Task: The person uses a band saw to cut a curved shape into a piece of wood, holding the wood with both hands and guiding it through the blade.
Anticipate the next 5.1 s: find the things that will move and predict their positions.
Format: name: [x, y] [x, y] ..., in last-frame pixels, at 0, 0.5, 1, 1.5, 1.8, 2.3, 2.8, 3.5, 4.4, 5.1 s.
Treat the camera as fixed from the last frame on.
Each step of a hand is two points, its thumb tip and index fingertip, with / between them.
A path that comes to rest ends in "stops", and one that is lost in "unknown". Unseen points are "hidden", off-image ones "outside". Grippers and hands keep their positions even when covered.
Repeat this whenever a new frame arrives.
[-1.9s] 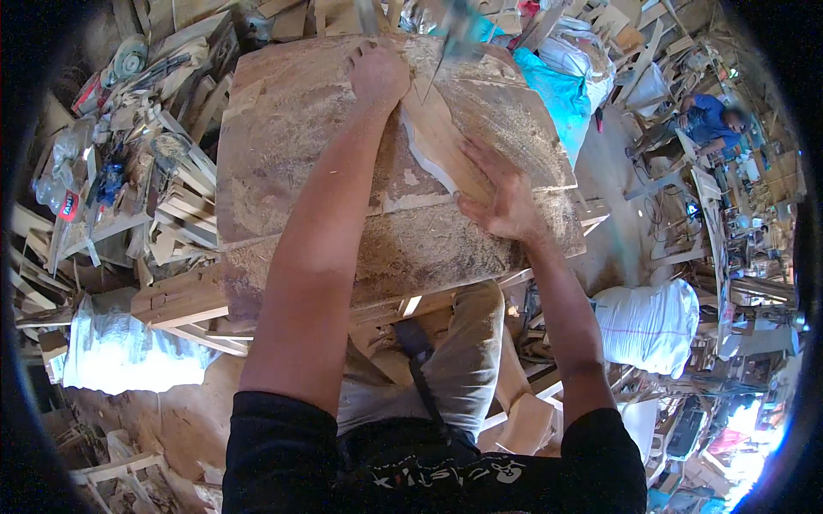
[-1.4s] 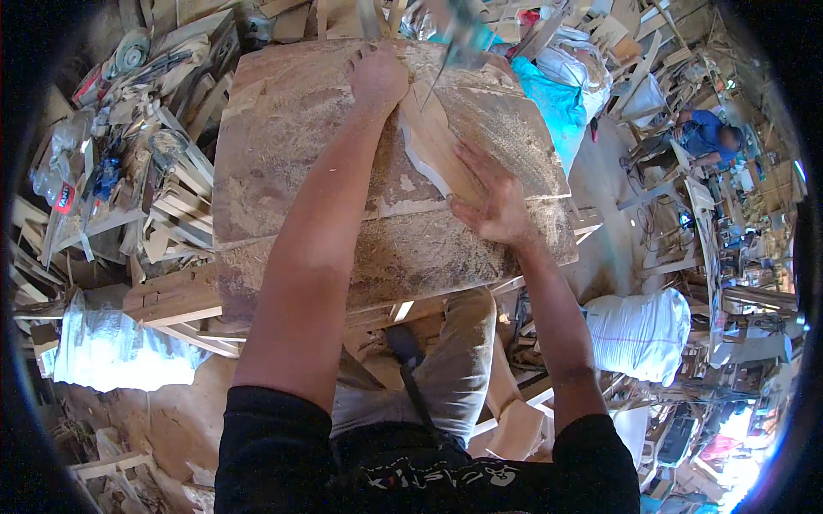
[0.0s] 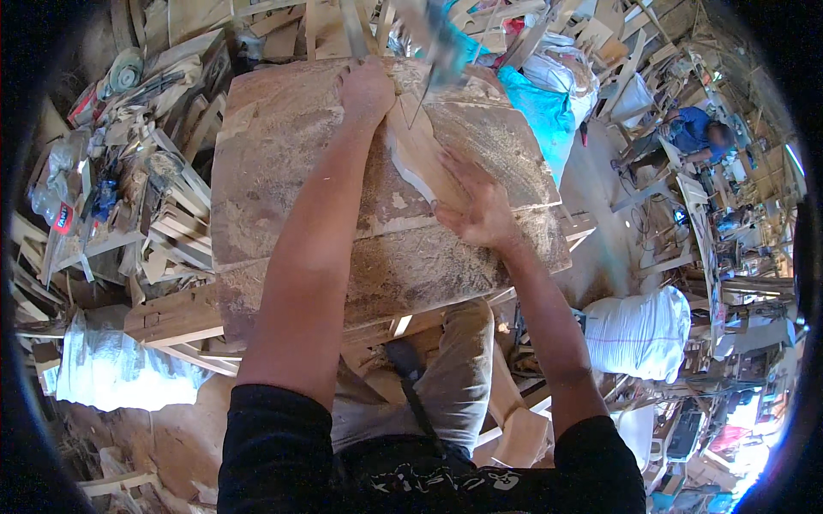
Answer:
light wooden board with curved edges: [418, 150] [414, 148] [414, 146] [412, 142] [410, 139] stops
left hand: [382, 77]/[370, 66] [382, 77]/[368, 67] [380, 72]/[368, 63] [380, 69]/[368, 63] [378, 68]/[367, 64] [379, 66]/[367, 60] [389, 68]/[375, 60] [380, 66]/[367, 59] [389, 63]/[383, 58] [392, 60]/[383, 52]
right hand: [442, 208]/[444, 154] [437, 206]/[441, 154] [431, 205]/[440, 152] [431, 200]/[439, 148] [430, 199]/[437, 146] [429, 196]/[436, 145] [430, 195]/[442, 147] [421, 191]/[432, 142] [419, 186]/[436, 140] [414, 183]/[431, 137]

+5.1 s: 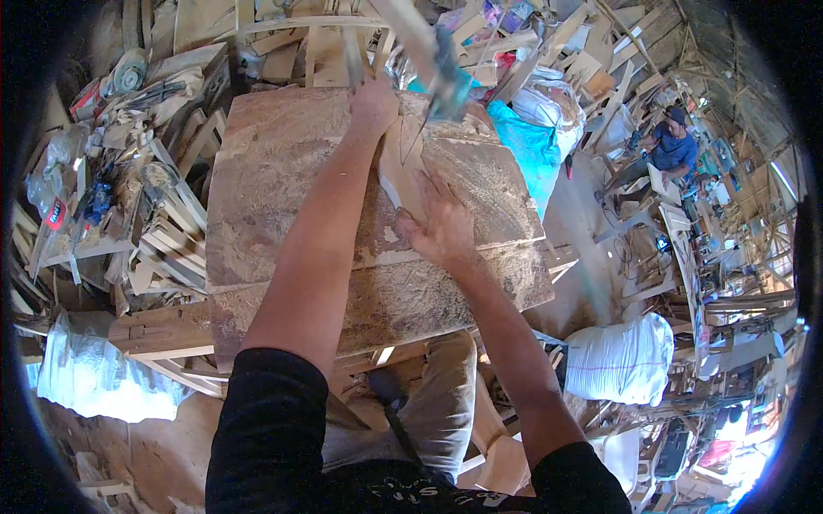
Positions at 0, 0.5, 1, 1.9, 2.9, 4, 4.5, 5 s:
light wooden board with curved edges: [403, 167] [403, 165] [383, 158] [365, 150] [406, 173] [405, 172] [404, 169] [405, 164]
left hand: [388, 92]/[380, 83] [391, 93]/[386, 86] [368, 92]/[364, 85] [349, 126]/[344, 117] [380, 136]/[374, 137] [379, 133]/[376, 121] stops
right hand: [404, 217]/[422, 172] [405, 213]/[423, 172] [385, 210]/[404, 167] [388, 188]/[386, 173] [429, 178]/[423, 160] [428, 171]/[422, 154] stops

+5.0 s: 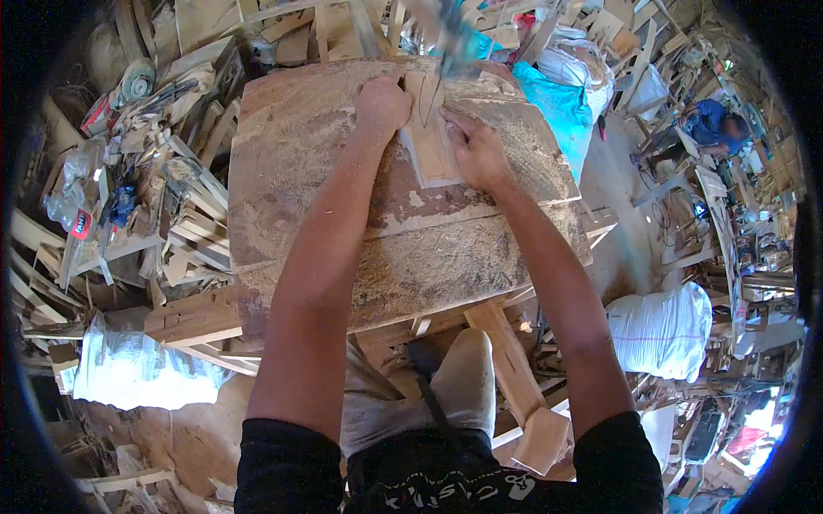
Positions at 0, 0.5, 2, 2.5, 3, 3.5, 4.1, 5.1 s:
light wooden board with curved edges: [430, 128] [428, 125] [424, 119] [422, 119] [421, 116] [423, 112] stops
left hand: [399, 96]/[393, 86] [401, 92]/[395, 81] [396, 86]/[390, 72] [396, 85]/[393, 72] [396, 82]/[385, 78] [396, 82]/[386, 76] [392, 78]/[382, 72] [392, 75]/[387, 67]
right hand: [452, 130]/[442, 111] [451, 128]/[443, 110] [447, 123]/[441, 103] [439, 120]/[439, 104] [435, 118]/[438, 103] [432, 115]/[438, 100] [431, 115]/[436, 100] [428, 110]/[437, 97]

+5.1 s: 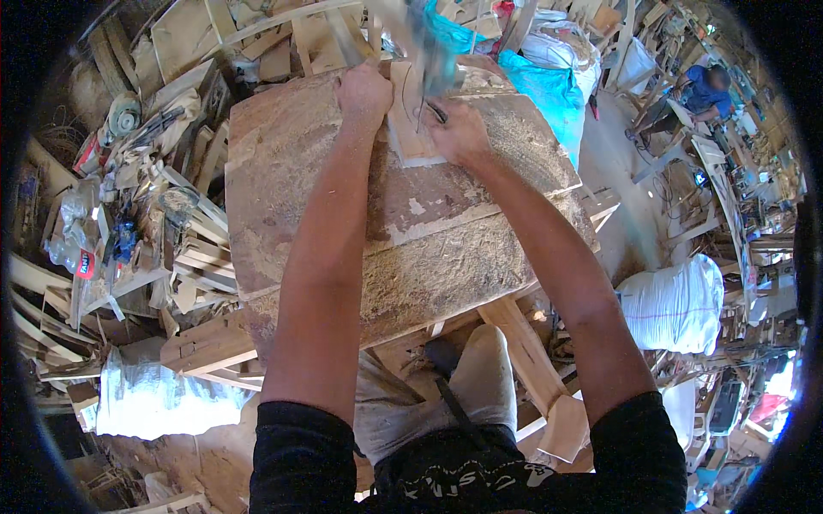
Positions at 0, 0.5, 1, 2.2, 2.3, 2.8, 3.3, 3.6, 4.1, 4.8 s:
left hand: [379, 80]/[373, 73] [382, 80]/[370, 73] [378, 79]/[371, 73] [371, 74]/[364, 73] [372, 75]/[364, 74] [390, 93]/[379, 84] [391, 90]/[387, 83] [392, 92]/[385, 83] [392, 87]/[384, 80] [393, 80]/[389, 75]
right hand: [419, 113]/[426, 98] [417, 113]/[426, 99] [417, 112]/[428, 100] [407, 106]/[422, 92] [409, 107]/[420, 96] [411, 104]/[410, 96] [413, 103]/[416, 97] [410, 101]/[411, 86] [410, 101]/[414, 95] [407, 99]/[415, 100]

